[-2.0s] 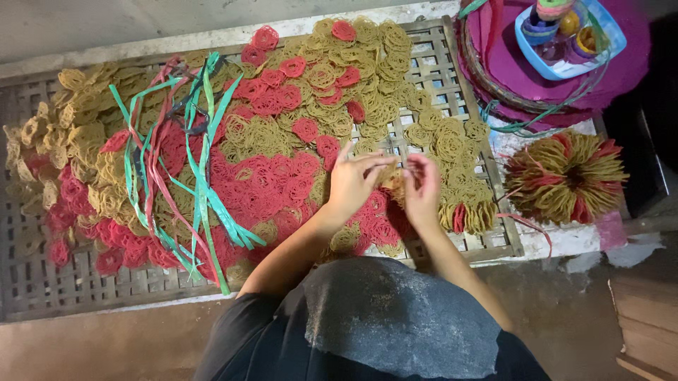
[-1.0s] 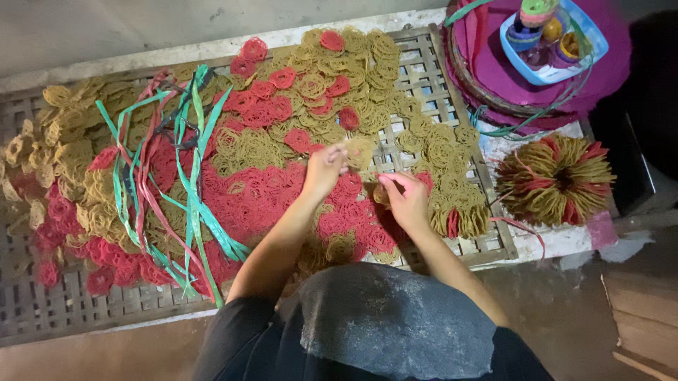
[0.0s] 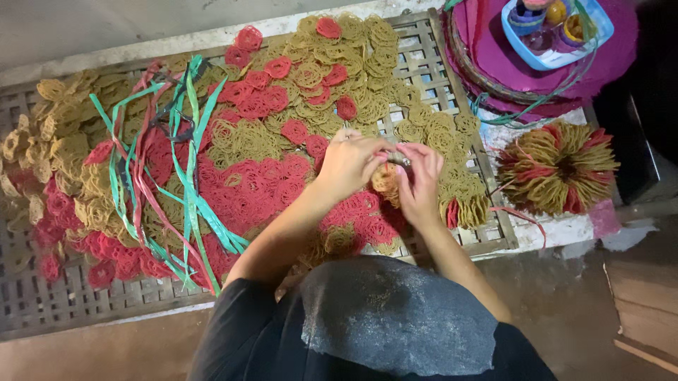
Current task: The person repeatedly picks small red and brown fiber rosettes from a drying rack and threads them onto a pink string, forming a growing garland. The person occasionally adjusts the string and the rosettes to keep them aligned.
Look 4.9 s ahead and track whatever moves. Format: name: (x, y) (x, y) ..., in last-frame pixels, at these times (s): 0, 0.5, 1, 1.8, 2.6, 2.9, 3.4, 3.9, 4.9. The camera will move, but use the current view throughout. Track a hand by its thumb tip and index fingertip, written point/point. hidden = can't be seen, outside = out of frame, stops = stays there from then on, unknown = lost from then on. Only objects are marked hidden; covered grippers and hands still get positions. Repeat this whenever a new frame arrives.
brown fiber rosette: hidden hidden (369, 156) (387, 174) hidden hidden hidden hidden hidden
brown fiber rosette: hidden hidden hidden hidden hidden (361, 146) (369, 156) (387, 175) hidden
left hand: (386, 158)/(391, 150) (357, 157)/(351, 133) (363, 157)/(372, 146) (378, 166)/(386, 152) (313, 103)/(311, 97) (352, 144)/(352, 141) (362, 159)/(361, 154) (375, 163)/(386, 152) (332, 125)/(336, 115)
right hand: (398, 169)/(401, 149) (390, 175)/(389, 167) (382, 167)/(386, 175) (402, 165)/(406, 149) (391, 172)/(385, 166) (377, 167)/(377, 170) (376, 165)/(380, 174) (413, 164)/(413, 153) (378, 171)/(381, 174)

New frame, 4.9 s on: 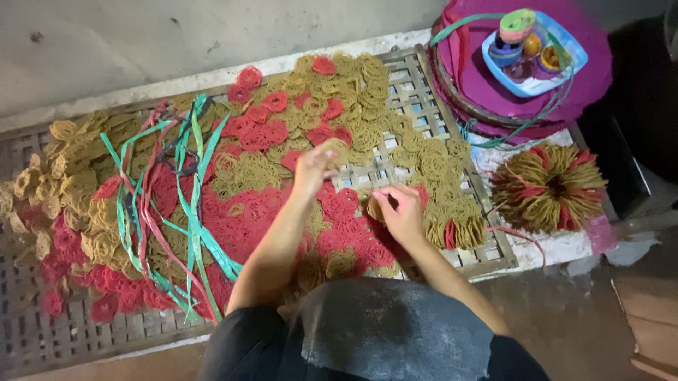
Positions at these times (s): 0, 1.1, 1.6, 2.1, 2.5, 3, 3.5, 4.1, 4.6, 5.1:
brown fiber rosette: (334, 152) (370, 187) hidden hidden hidden hidden hidden hidden hidden hidden
brown fiber rosette: hidden hidden hidden hidden (369, 175) (377, 189) hidden hidden hidden hidden
brown fiber rosette: hidden hidden hidden hidden hidden hidden hidden (363, 169) (374, 187) hidden
left hand: (330, 152)/(333, 143) (363, 189)/(372, 179) (387, 186)/(393, 180) (357, 154)/(362, 147) (360, 167)/(362, 162) (372, 185)/(381, 180) (395, 187)/(399, 173) (363, 163)/(360, 147) (371, 188)/(375, 173) (389, 194)/(392, 187)
right hand: (375, 195)/(379, 197) (372, 194)/(377, 195) (388, 195)/(388, 189) (394, 198)/(392, 195) (384, 186)/(386, 188) (382, 191)/(385, 192) (388, 198)/(391, 193) (385, 194)/(388, 196) (379, 187)/(379, 189) (391, 194)/(388, 188)

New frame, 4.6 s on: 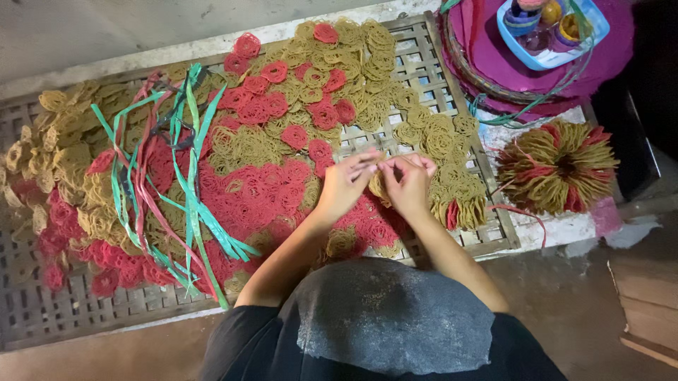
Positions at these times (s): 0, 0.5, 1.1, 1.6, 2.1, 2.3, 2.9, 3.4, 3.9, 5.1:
rosette garland on pink string: (442, 214) (448, 214) (442, 214) (440, 213) (447, 214) (445, 214) (442, 213) (441, 214) (434, 210) (455, 199)
red fiber rosette: hidden (326, 167) (330, 160) (360, 158) (377, 175) (380, 184) (369, 188) (367, 184) hidden hidden
red fiber rosette: (319, 150) (319, 150) (319, 150) (319, 150) (319, 150) (319, 150) (338, 146) (354, 149) (361, 163) (451, 172)
left hand: (373, 166)/(379, 150) (392, 173)/(395, 166) (331, 160)/(326, 152) (352, 162)/(352, 153) (371, 167)/(377, 163) (382, 167)/(383, 161) (335, 144)/(340, 135) (348, 154)/(350, 139) (346, 163)/(358, 156) (437, 145)/(430, 145)
right hand: (382, 166)/(382, 168) (394, 173)/(391, 167) (371, 177)/(372, 175) (370, 166)/(374, 166) (395, 162)/(397, 145) (382, 174)/(385, 169) (371, 173)/(372, 173) (367, 167)/(371, 167) (363, 171)/(366, 171) (480, 208)/(479, 209)

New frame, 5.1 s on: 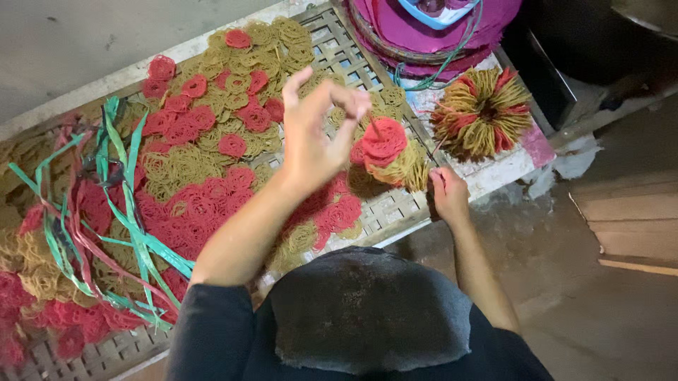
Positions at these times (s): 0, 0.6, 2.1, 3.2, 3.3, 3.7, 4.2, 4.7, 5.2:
rosette garland on pink string: (400, 164) (379, 185) (403, 183) (387, 182) stops
red fiber rosette: (382, 138) (322, 185) (337, 186) hidden hidden hidden hidden hidden hidden
brown fiber rosette: hidden hidden hidden hidden hidden (257, 156) (293, 172) (302, 172) (310, 180)
left hand: (358, 114)/(350, 115) (284, 166)/(277, 167) (256, 85)/(236, 57) (296, 150)/(294, 124) (287, 138)/(285, 119) (254, 155)/(256, 135) (292, 180)/(287, 153) (298, 180)/(293, 158) (304, 181)/(307, 168)
right hand: (433, 169)/(433, 170) (441, 176)/(443, 179) (360, 171)/(357, 173) (328, 182)/(326, 183) (326, 182)/(325, 184) (316, 181)/(314, 182) stops

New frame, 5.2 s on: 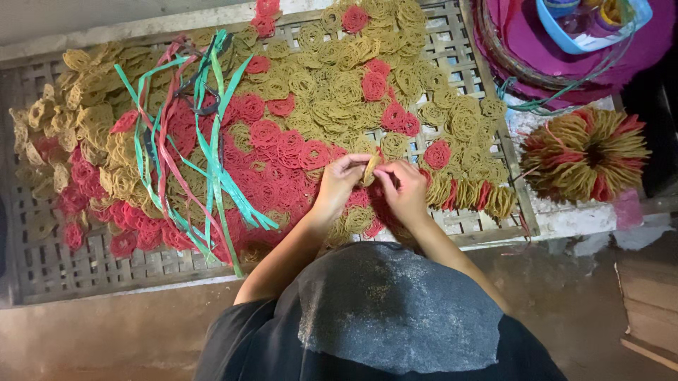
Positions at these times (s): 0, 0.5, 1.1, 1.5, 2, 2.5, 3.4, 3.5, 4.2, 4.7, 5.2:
brown fiber rosette: (372, 167) (394, 164) (392, 184) (390, 185) hidden hidden hidden hidden hidden hidden hidden
brown fiber rosette: hidden hidden hidden hidden (357, 145) (366, 146) (390, 181) (391, 181) hidden hidden hidden
brown fiber rosette: hidden hidden hidden hidden hidden hidden hidden hidden (367, 151) (375, 163) (390, 174)
left hand: (365, 166)/(372, 155) (380, 172)/(390, 163) (388, 159)/(400, 132) (358, 149)/(364, 140) (351, 154)/(349, 127) (362, 157)/(364, 139) (382, 163)/(392, 142) (366, 171)/(383, 146) (358, 151)/(364, 145) (372, 161)/(383, 157) (399, 156)/(397, 146)
right hand: (377, 171)/(380, 170) (397, 164)/(396, 163) (397, 170)/(392, 166) (403, 171)/(398, 166) (383, 162)/(385, 162) (380, 160)/(383, 164) (396, 165)/(391, 163) (407, 162)/(399, 160) (383, 168)/(383, 168) (385, 167)/(383, 168) (409, 164)/(402, 147)

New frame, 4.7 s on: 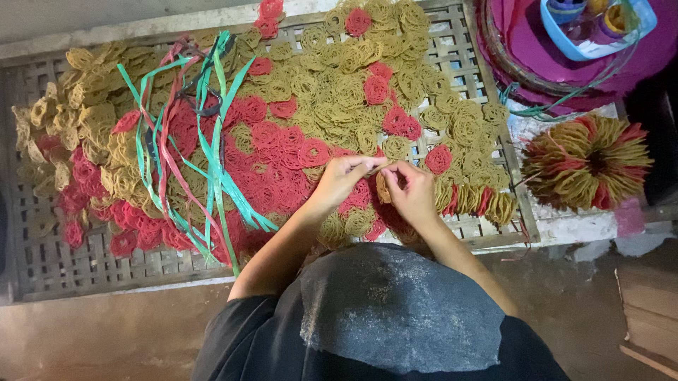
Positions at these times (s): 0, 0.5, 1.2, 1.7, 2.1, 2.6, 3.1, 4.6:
brown fiber rosette: (376, 166) (390, 178) (389, 181) hidden hidden hidden hidden hidden
brown fiber rosette: hidden hidden hidden (388, 147) (393, 150) (391, 176) (386, 182) hidden
left hand: (373, 164)/(384, 161) (400, 160)/(398, 150) (368, 141)/(377, 132) (375, 145)/(383, 134) (375, 152)/(387, 140) (388, 160)/(397, 154) (361, 102)/(362, 80) (354, 121)/(355, 87)
right hand: (385, 170)/(384, 171) (410, 168)/(403, 151) (398, 163)/(392, 161) (389, 160)/(386, 162) (392, 163)/(391, 170) (413, 161)/(413, 147) (394, 171)/(391, 166) (396, 164)/(391, 159)

